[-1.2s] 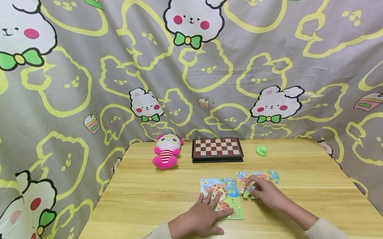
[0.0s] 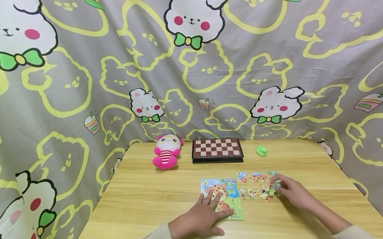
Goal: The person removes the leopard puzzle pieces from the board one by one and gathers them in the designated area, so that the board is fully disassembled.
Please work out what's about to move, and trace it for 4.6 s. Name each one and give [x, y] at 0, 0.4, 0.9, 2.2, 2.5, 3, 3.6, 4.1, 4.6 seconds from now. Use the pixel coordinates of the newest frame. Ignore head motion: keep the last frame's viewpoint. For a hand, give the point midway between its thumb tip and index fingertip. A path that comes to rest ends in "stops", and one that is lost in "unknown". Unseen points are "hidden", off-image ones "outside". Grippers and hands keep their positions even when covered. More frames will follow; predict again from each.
right hand: [274, 188] [280, 189] [281, 190] [280, 190] [281, 190] [280, 188] [268, 189] [253, 194] [235, 200]

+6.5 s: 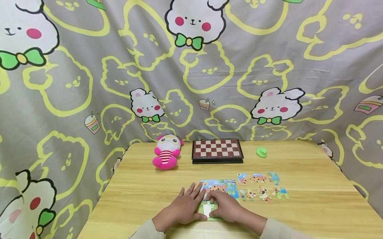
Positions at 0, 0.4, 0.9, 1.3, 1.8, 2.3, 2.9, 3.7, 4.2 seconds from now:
green grass corner puzzle piece: [209, 209] [207, 208] [208, 208] [210, 208] [213, 207] [217, 207] [231, 207] [249, 211] [251, 213]
right hand: [207, 212] [208, 209] [209, 207] [210, 205] [211, 204] [215, 203] [229, 202] [248, 206] [250, 208]

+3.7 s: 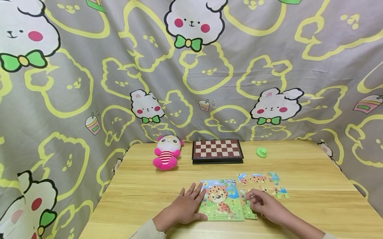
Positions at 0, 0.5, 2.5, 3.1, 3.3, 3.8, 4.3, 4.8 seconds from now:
right hand: [248, 206] [250, 208] [245, 208] [234, 207] [229, 207] [223, 209] [222, 212] [222, 213]

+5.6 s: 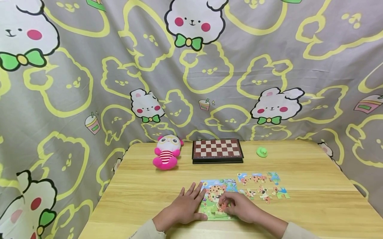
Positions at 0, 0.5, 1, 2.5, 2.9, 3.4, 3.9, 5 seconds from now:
leopard body puzzle piece: [220, 209] [221, 209] [227, 208] [266, 211] [268, 212] [270, 212] [269, 212] hidden
right hand: [221, 210] [223, 207] [228, 205] [269, 207] [271, 210] [272, 209] [271, 209] [238, 207]

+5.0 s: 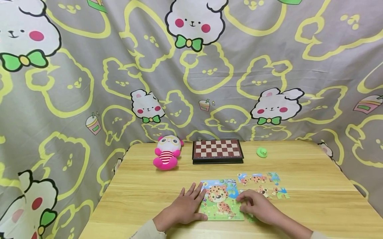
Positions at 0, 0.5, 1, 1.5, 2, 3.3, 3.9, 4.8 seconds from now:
green corner puzzle piece with leopard tail: [236, 210] [236, 210] [235, 207] [235, 207] [234, 208] [242, 208] [260, 210] hidden
right hand: [238, 207] [230, 211] [230, 212] [230, 214] [231, 209] [241, 204] [259, 205] unknown

